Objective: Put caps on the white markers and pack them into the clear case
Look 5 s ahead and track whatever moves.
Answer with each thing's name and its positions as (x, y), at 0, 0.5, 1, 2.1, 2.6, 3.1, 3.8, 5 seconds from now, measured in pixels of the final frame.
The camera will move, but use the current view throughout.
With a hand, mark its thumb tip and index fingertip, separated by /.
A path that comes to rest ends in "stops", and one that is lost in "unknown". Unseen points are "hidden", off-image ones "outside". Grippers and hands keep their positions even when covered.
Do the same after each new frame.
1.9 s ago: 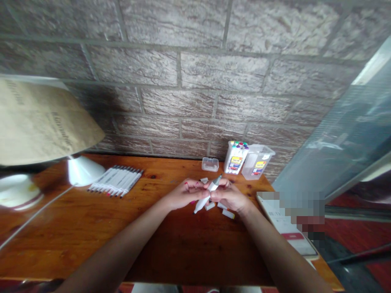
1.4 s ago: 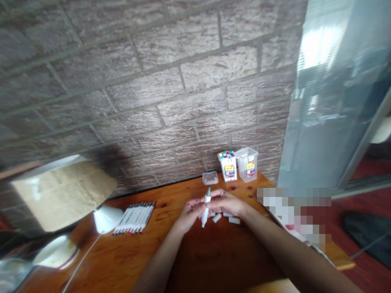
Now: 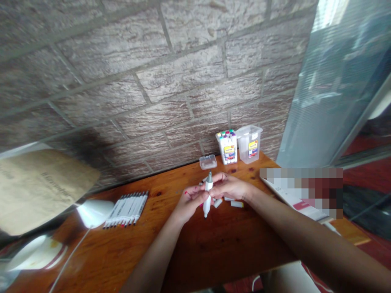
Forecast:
white marker: (208, 195) (208, 194) (208, 194) (186, 178) (185, 178) (186, 178) (185, 178) (204, 187)
left hand: (208, 194)/(213, 194) (208, 195)/(213, 195) (207, 194)/(213, 193) (184, 172)/(191, 174) (183, 172)/(189, 170) (184, 173)/(190, 171) (183, 173)/(190, 171) (204, 186)/(204, 182)
right hand: (210, 194)/(200, 190) (210, 195)/(199, 189) (210, 194)/(199, 189) (209, 167)/(209, 170) (213, 176)/(212, 178) (215, 181)/(211, 179) (221, 191)/(218, 190) (208, 180)/(206, 174)

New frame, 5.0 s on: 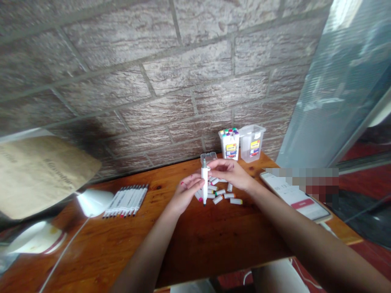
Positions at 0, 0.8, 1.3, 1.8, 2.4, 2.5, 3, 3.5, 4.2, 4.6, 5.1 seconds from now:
white marker: (205, 182) (207, 179) (223, 179) (223, 167) (228, 153) (226, 156) (221, 165) (229, 158) (240, 149) (229, 153) (221, 160)
white cap with green end: hidden hidden (199, 171) (194, 172) (198, 173) (199, 173) (201, 174) (199, 174) (205, 177) (201, 174) (202, 177)
left hand: (205, 182)/(206, 178) (208, 181)/(210, 178) (202, 175)/(194, 176) (200, 174)/(195, 172) (204, 176)/(200, 173) (205, 177)/(201, 174) (206, 179)/(203, 175) (205, 178)/(202, 174) (208, 182)/(206, 176) stops
right hand: (210, 176)/(207, 170) (206, 176)/(205, 175) (214, 164)/(210, 163) (221, 153)/(223, 154) (213, 160)/(209, 159) (210, 164)/(207, 162) (207, 172)/(205, 171) (211, 164)/(212, 164) (221, 152)/(222, 158) (220, 151)/(224, 166) (212, 162)/(215, 171)

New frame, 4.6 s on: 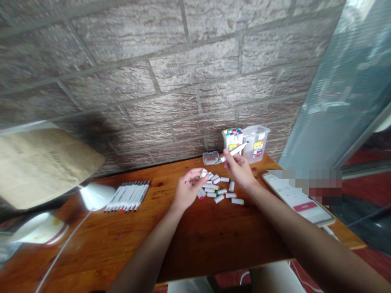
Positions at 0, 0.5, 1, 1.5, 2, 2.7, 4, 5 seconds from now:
white marker: (233, 152) (224, 159) (221, 163) (221, 166) (220, 167) (219, 167) (222, 160) (221, 162)
white cap with green end: (203, 173) (205, 176) (203, 177) (201, 176) (201, 176) (200, 174) (193, 173) (200, 180)
left hand: (209, 177)/(206, 172) (209, 179)/(208, 174) (208, 180)/(207, 175) (204, 178)/(204, 174) (204, 177)/(205, 173) (205, 177)/(205, 171) (197, 174)/(196, 171) (198, 178)/(197, 176)
right hand: (224, 150)/(227, 166) (215, 161)/(218, 170) (210, 170)/(212, 176) (208, 167)/(210, 178) (209, 166)/(211, 176) (209, 175)/(207, 169) (214, 159)/(216, 171) (211, 166)/(216, 173)

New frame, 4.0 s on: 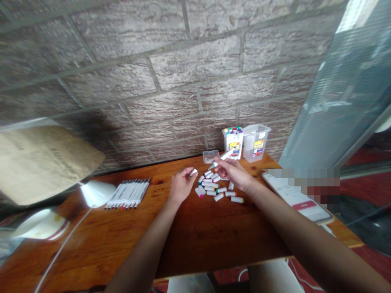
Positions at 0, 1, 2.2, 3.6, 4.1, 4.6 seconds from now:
white cap with green end: (193, 172) (200, 178) (202, 178) (207, 171) stops
left hand: (197, 173)/(196, 169) (198, 177)/(197, 175) (201, 180)/(202, 180) (206, 174)/(204, 170) (204, 174)/(203, 171) (208, 175)/(207, 170)
right hand: (214, 157)/(216, 169) (211, 165)/(215, 171) (211, 162)/(216, 172) (211, 168)/(208, 170) (210, 169)/(206, 169) (209, 170)/(207, 168)

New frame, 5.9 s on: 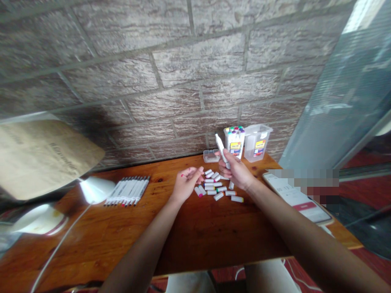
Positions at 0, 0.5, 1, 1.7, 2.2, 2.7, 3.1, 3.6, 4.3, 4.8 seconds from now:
white marker: (222, 152) (221, 153) (230, 150) (205, 169) (187, 168) (189, 169) (191, 167) (193, 167) (195, 168) (196, 173)
white marker cap: (215, 175) (215, 175) (215, 175) (215, 175) (215, 175) (215, 175) (215, 175) (214, 173) (211, 165) (206, 171)
left hand: (204, 169)/(203, 176) (203, 168)/(202, 175) (204, 168)/(203, 175) (203, 168)/(208, 166) (188, 160)/(191, 165) (192, 161)/(192, 167) (195, 164)/(193, 166) (197, 164)/(195, 167) (199, 165)/(197, 167) (201, 166)/(201, 170)
right hand: (224, 150)/(215, 154) (223, 151)/(217, 158) (233, 143)/(226, 152) (207, 170)/(207, 182) (217, 164)/(216, 166) (219, 170)/(214, 168) (215, 177)/(210, 173) (213, 175)/(210, 172) (213, 168)/(212, 163) (209, 174)/(207, 167)

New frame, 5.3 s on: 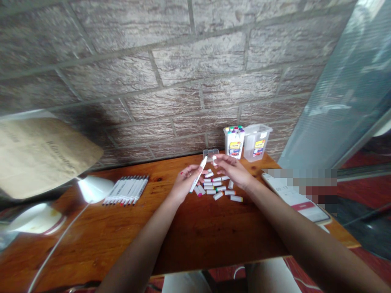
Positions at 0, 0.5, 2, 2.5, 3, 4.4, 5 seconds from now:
white marker: (199, 173) (202, 173) (209, 168) (213, 165) (223, 171) (210, 167) (214, 169)
white marker cap: (214, 158) (216, 156) (220, 156) (224, 150) (236, 157) (229, 154) (231, 155)
left hand: (204, 168)/(204, 169) (207, 172)/(205, 171) (210, 175)/(210, 173) (210, 175)/(211, 174) (216, 184)/(215, 181) (206, 175)/(206, 168) (210, 179)/(211, 173)
right hand: (214, 162)/(213, 159) (220, 154)/(219, 152) (210, 167)/(209, 165) (214, 162)/(211, 157) (242, 145)/(226, 157) (230, 145)/(222, 155) (231, 149)/(227, 153)

